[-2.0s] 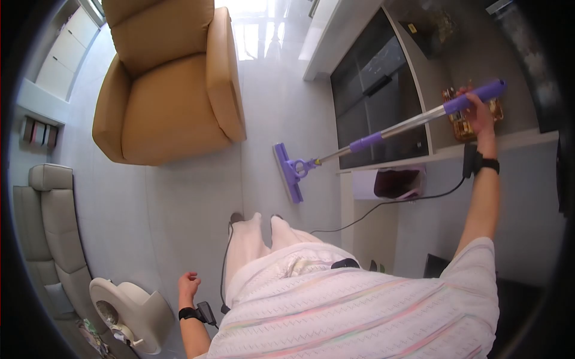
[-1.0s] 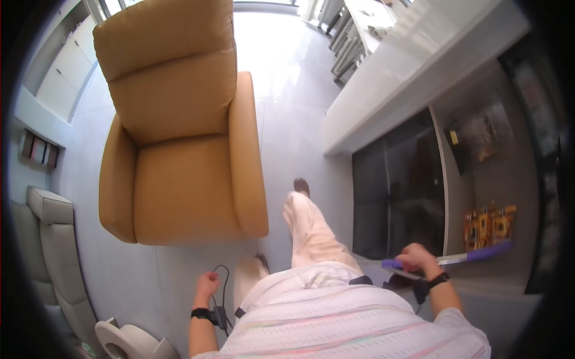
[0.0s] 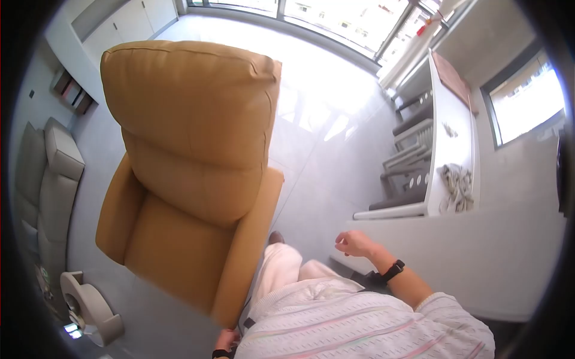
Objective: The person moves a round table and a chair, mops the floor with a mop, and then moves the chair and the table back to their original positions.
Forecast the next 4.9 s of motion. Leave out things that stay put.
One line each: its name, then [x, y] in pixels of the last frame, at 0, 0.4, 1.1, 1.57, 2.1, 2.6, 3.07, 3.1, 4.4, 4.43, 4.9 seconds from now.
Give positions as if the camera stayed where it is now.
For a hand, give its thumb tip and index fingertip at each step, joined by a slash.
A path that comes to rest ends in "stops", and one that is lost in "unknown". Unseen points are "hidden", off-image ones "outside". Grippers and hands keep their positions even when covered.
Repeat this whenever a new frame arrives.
tan leather armchair: [190, 184] [190, 184] [190, 184] [193, 193] [186, 212] [187, 195] [196, 176] [197, 176] [213, 189] [214, 190] [211, 194]
left hand: [238, 333]/[239, 332] [248, 310]/[250, 311] [269, 196]/[269, 199] [266, 129]/[262, 141] [259, 67]/[262, 90] [282, 75]/[277, 94] [308, 120]/[300, 132] [308, 121]/[299, 133] [283, 245]/[275, 256] [282, 247]/[273, 257] [268, 261]/[258, 273]
right hand: [339, 246]/[339, 244] [336, 158]/[337, 159] [232, 34]/[231, 38] [135, 46]/[130, 50] [128, 68]/[130, 73] [157, 44]/[158, 50] [209, 20]/[210, 27] [211, 20]/[211, 26] [211, 42]/[208, 48] [212, 43]/[210, 48] [204, 41]/[203, 46]

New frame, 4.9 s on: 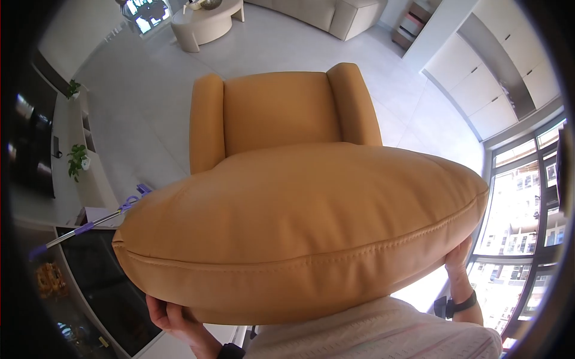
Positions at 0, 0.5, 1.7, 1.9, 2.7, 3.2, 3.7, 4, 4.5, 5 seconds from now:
tan leather armchair: [292, 193] [316, 125] [380, 32] [372, 34] [367, 37] [371, 54] [374, 52] [378, 44] [389, 20] [391, 19]
left hand: [171, 296]/[162, 280] [224, 211]/[174, 178] [388, 54]/[367, 51] [371, 71]/[357, 74] [356, 77]/[340, 83] [324, 89]/[310, 94] [354, 67]/[339, 70] [379, 50]/[367, 56] [409, 41]/[401, 49] [411, 43]/[404, 46]
right hand: [458, 229]/[452, 225] [470, 119]/[466, 121] [415, 23]/[413, 25] [415, 22]/[411, 24] [418, 25]/[407, 19] [443, 58]/[429, 51] [447, 56]/[433, 44] [442, 49]/[430, 41] [425, 15]/[415, 13] [425, 16]/[416, 14]

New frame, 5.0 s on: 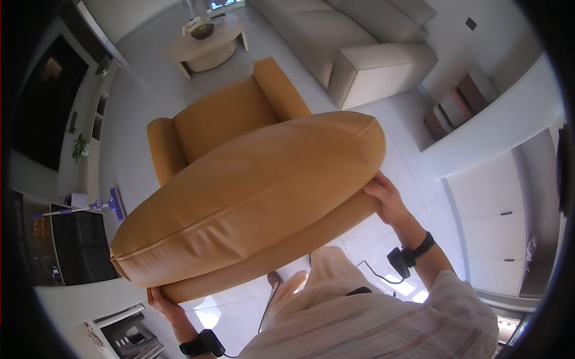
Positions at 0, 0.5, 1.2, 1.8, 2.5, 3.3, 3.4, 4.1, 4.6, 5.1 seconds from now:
tan leather armchair: [247, 184] [229, 180] [244, 158] [241, 165] [211, 176] [209, 170] [208, 168] [230, 159] [228, 161] [238, 174]
left hand: [152, 283]/[156, 276] [119, 265]/[121, 257] [122, 266]/[120, 258] [129, 281]/[129, 273] [123, 273]/[129, 269] [123, 274]/[130, 270] [123, 274]/[130, 270] [130, 279]/[133, 271] [170, 313]/[171, 306] [148, 285]/[151, 283]
right hand: [367, 188]/[357, 166] [307, 232]/[306, 206] [322, 220]/[318, 202] [333, 209]/[326, 196] [318, 219]/[312, 203] [317, 212]/[310, 199] [316, 213]/[309, 201] [328, 202]/[325, 193] [130, 268]/[122, 253] [133, 258]/[123, 240]

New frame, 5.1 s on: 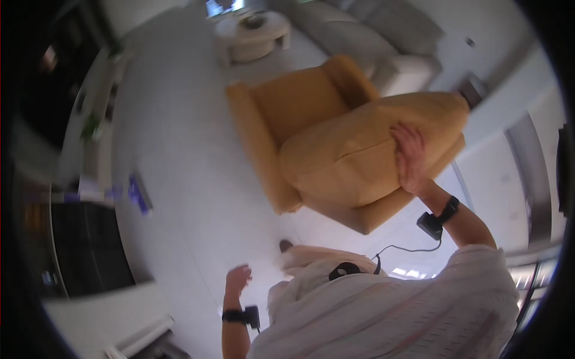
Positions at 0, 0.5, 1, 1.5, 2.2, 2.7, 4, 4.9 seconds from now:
left hand: [249, 270]/[248, 266] [198, 227]/[200, 226] [173, 220]/[176, 221] [195, 232]/[198, 228] [159, 192]/[162, 192] [158, 157]/[161, 156] [170, 62]/[171, 63] [178, 44]/[180, 46]
right hand: [398, 152]/[394, 131] [394, 188]/[408, 171] [268, 311]/[272, 305] [281, 343]/[280, 340] [254, 285]/[254, 283] [231, 175]/[236, 176] [217, 78]/[231, 80] [217, 71]/[222, 76]

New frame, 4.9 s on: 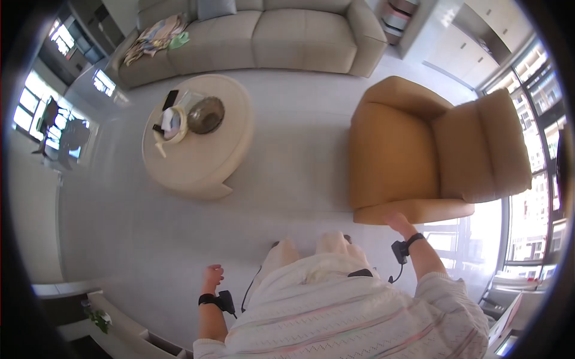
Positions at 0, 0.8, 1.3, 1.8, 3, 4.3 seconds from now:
round cream coffee table: [198, 135] [198, 135] [198, 135] [198, 135] [190, 156] [188, 163]
left hand: [221, 270]/[221, 267] [184, 239]/[186, 239] [151, 194]/[154, 195] [138, 176]/[140, 177] [141, 153]/[149, 152] [143, 171]/[150, 174]
right hand: [383, 222]/[386, 218] [272, 175]/[280, 174] [223, 175]/[231, 177] [185, 181]/[192, 187] [215, 165]/[221, 171] [226, 183]/[228, 185]

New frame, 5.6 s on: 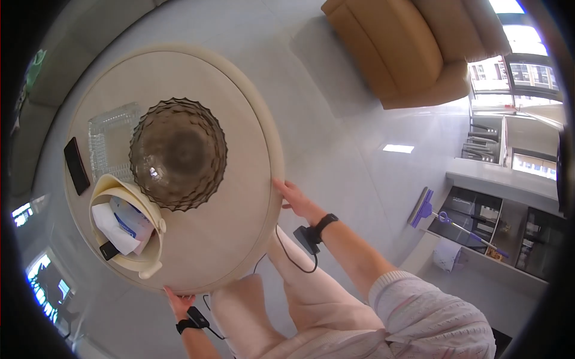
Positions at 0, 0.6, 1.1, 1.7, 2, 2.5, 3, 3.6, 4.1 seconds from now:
round cream coffee table: [175, 166] [169, 173] [196, 158] [201, 139] [207, 130] [208, 132] [198, 151] stops
left hand: [162, 285]/[175, 284] [163, 289]/[175, 282] [188, 285]/[194, 280] [200, 267]/[208, 274] [204, 259]/[211, 264] [205, 260]/[211, 263] [211, 275]/[220, 282] [288, 247]/[273, 258] [320, 197]/[308, 199]
right hand: [277, 177]/[275, 183] [271, 156]/[274, 161] [257, 89]/[241, 111] [264, 81]/[248, 108] [273, 74]/[255, 99] [285, 92]/[275, 115] [393, 192]/[388, 191] [414, 228]/[409, 217] [419, 220]/[414, 210]

